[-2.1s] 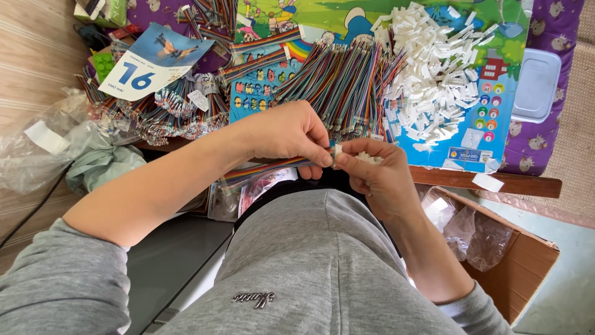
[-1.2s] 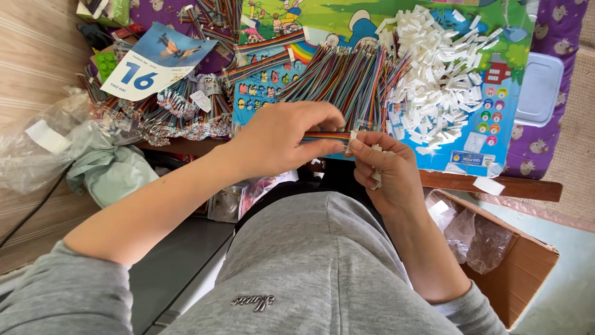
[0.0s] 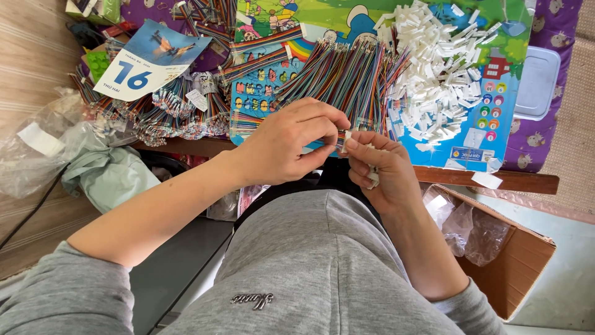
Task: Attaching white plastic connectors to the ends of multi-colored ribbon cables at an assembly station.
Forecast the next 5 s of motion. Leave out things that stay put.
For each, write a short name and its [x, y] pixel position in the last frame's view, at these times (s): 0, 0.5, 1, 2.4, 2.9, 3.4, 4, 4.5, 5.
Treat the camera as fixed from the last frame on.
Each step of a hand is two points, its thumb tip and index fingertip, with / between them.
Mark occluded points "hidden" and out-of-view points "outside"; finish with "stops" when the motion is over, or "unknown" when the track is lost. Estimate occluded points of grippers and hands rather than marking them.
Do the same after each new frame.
rainbow ribbon cable: [290, 132] [292, 124] [271, 43] [280, 30] stops
rainbow ribbon cable: hidden hidden hidden [319, 86] [308, 118] [310, 174] [302, 167] [294, 169] [285, 167]
white plastic connector: [347, 139] [348, 135] [311, 39] [318, 22] stops
white plastic connector: hidden hidden hidden hidden hidden hidden hidden [340, 136] [347, 153]
handful of white plastic connectors: [373, 174] [372, 176] [373, 162] [346, 165] [357, 183] [371, 156] [374, 153] [371, 165] [380, 165]
left hand: [336, 143]/[327, 146] [332, 144]/[323, 146] [305, 47]/[302, 52] [328, 120]/[334, 116] [303, 63]/[316, 66] [343, 144]/[340, 151] [348, 137]/[345, 143] [341, 160]/[341, 163] [331, 168]/[333, 169]
right hand: [348, 144]/[346, 140] [351, 140]/[348, 138] [366, 127]/[362, 133] [325, 142]/[324, 146] [325, 173]/[322, 171] [355, 116]/[343, 121] [354, 111]/[349, 113] [349, 146]/[337, 124] [354, 155]/[345, 146]

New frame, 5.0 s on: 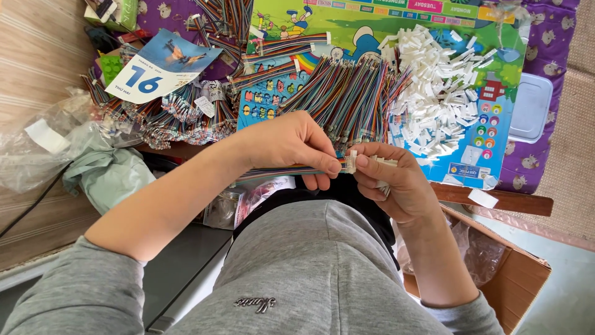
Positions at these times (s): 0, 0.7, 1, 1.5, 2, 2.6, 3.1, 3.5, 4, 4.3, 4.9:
rainbow ribbon cable: [293, 170] [294, 172] [294, 173] [297, 169] [294, 169] [288, 171] [297, 163] [302, 158] [292, 132] [288, 51] [291, 53]
white plastic connector: [352, 160] [355, 171] [355, 172] [356, 167] [354, 169] [347, 168] [351, 159] [352, 152] [339, 132] [323, 39] [326, 42]
handful of white plastic connectors: [384, 173] [387, 173] [386, 175] [386, 174] [386, 176] [379, 174] [380, 165] [378, 160] [372, 155] [382, 168] [336, 147]
left hand: [338, 172]/[340, 174] [338, 173]/[339, 176] [337, 173]/[338, 178] [338, 172]/[339, 177] [336, 172]/[337, 179] [332, 173]/[336, 180] [334, 164]/[333, 179] [342, 158]/[336, 173] [326, 137]/[322, 148] [302, 69]/[299, 72] [327, 130]/[315, 130]
right hand: [359, 163]/[350, 154] [357, 172]/[353, 160] [356, 173]/[353, 160] [357, 169]/[354, 158] [355, 172]/[352, 160] [348, 169]/[347, 160] [345, 161]/[348, 152] [347, 155]/[351, 148] [347, 149]/[350, 145] [388, 134]/[369, 144] [328, 114]/[317, 133]

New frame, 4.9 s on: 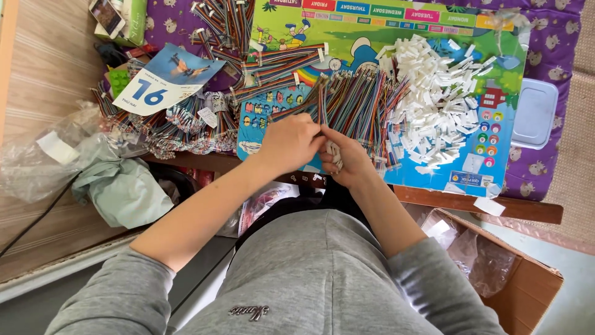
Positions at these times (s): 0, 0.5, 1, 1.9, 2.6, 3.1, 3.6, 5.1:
rainbow ribbon cable: [323, 110] [345, 119] [323, 127] [300, 189] [294, 181] [291, 187] stops
white plastic connector: hidden hidden hidden [369, 152] [347, 154] [342, 169] [351, 188] [349, 184]
handful of white plastic connectors: [334, 156] [353, 190] [353, 192] [376, 166] [375, 184] [378, 188] [384, 198] [382, 192]
left hand: [324, 140]/[312, 141] [340, 139]/[342, 159] [332, 98]/[341, 100] [349, 168]/[348, 168] [341, 169]/[344, 173] [341, 182]/[343, 187] [335, 190]/[333, 194] [329, 184]/[332, 190]
right hand: [325, 124]/[315, 143] [338, 162]/[332, 168] [333, 177]/[336, 189] [349, 136]/[345, 145] [360, 159]/[344, 139] [353, 179]/[349, 169] [363, 186]/[355, 173] [350, 180]/[347, 173]

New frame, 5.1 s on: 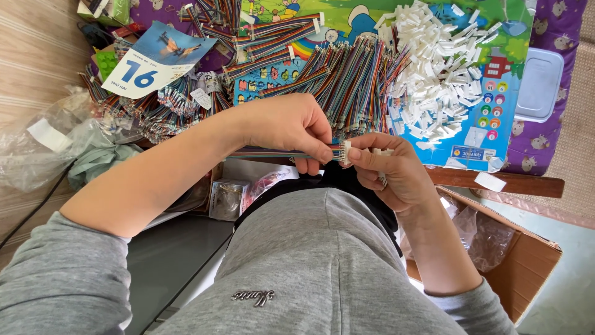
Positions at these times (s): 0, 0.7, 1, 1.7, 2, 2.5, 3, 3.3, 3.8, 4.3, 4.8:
rainbow ribbon cable: [284, 154] [282, 153] [288, 155] [294, 146] [302, 138] [290, 24] [298, 22] stops
rainbow ribbon cable: [295, 83] [295, 83] [295, 83] [295, 83] [295, 83] [295, 83] [299, 80] [326, 64] [346, 95] [327, 157] [319, 159]
white plastic connector: [347, 152] [345, 153] [345, 142] [348, 137] [349, 133] [325, 18] [334, 7] stops
handful of white plastic connectors: [382, 166] [382, 161] [376, 152] [376, 148] [375, 147] hidden hidden hidden hidden hidden [382, 161]
left hand: [327, 159]/[330, 165] [328, 157]/[332, 161] [332, 152]/[333, 160] [336, 145]/[334, 160] [334, 142]/[327, 155] [310, 29]/[310, 25] [286, 91]/[281, 88] [320, 87]/[313, 89] [350, 116]/[356, 117] [366, 127]/[363, 134] [357, 134]/[360, 135]
right hand: [349, 155]/[346, 147] [348, 157]/[347, 148] [343, 145]/[346, 140] [343, 142]/[347, 137] [345, 135]/[347, 133] [400, 253]/[387, 248] [330, 239]/[314, 238] [335, 129]/[326, 128] [334, 148]/[336, 159] [377, 104]/[361, 112] [367, 113]/[358, 120]

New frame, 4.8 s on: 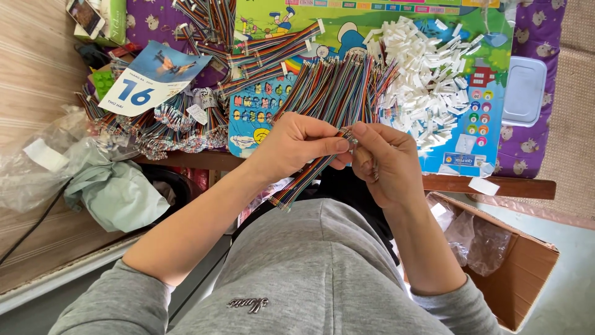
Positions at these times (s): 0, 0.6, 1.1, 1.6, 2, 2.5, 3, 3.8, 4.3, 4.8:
rainbow ribbon cable: [311, 171] [301, 168] [299, 174] [295, 181] [289, 173] [286, 171] [287, 172] [287, 169] [290, 167] [300, 169]
white plastic connector: hidden hidden [346, 154] [346, 164] [347, 168] [342, 167] [341, 165] [341, 161] [343, 161] [350, 160]
left hand: [348, 145]/[351, 146] [345, 146]/[341, 149] [344, 171]/[345, 176] [340, 179]/[342, 183] [335, 177]/[336, 180] [330, 175]/[333, 178] [330, 174]/[334, 178] [325, 164]/[326, 181] [330, 144]/[332, 160] [337, 144]/[349, 145]
right hand: [357, 125]/[349, 131] [365, 129]/[345, 128] [352, 154]/[346, 139] [351, 172]/[347, 162] [353, 172]/[347, 160] [349, 173]/[344, 161] [346, 168]/[344, 159] [340, 165]/[343, 158] [343, 164]/[344, 157] [353, 163]/[350, 157]

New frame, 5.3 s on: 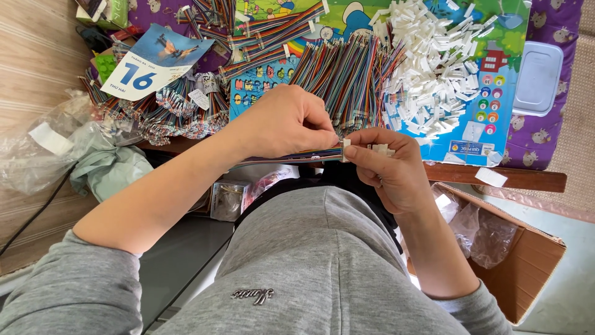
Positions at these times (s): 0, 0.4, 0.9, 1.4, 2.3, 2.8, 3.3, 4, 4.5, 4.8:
rainbow ribbon cable: [290, 156] [289, 155] [287, 149] [285, 133] [287, 119] [266, 16] stops
rainbow ribbon cable: hidden hidden hidden hidden hidden [296, 74] [313, 85] [339, 76] [312, 107] [306, 154]
white plastic connector: [346, 148] [342, 148] [342, 144] [337, 136] [334, 127] outside stops
handful of white plastic connectors: [381, 152] [379, 151] [373, 150] [370, 144] [364, 138] [370, 150] [323, 148] [344, 163] [348, 171] [369, 139]
left hand: [335, 140]/[333, 146] [333, 139]/[332, 147] [329, 140]/[327, 153] [325, 143]/[316, 157] [320, 133]/[309, 140] [289, 95]/[284, 93] [296, 110]/[294, 112] [337, 131]/[344, 127] [321, 59]/[331, 64] [343, 124]/[341, 131]
right hand: [346, 153]/[347, 145] [345, 154]/[347, 144] [339, 147]/[343, 141] [334, 139]/[337, 133] [334, 130]/[337, 128] [371, 117]/[354, 122] [310, 119]/[302, 123] [331, 139]/[326, 142] [326, 156]/[326, 163] [352, 103]/[344, 111]

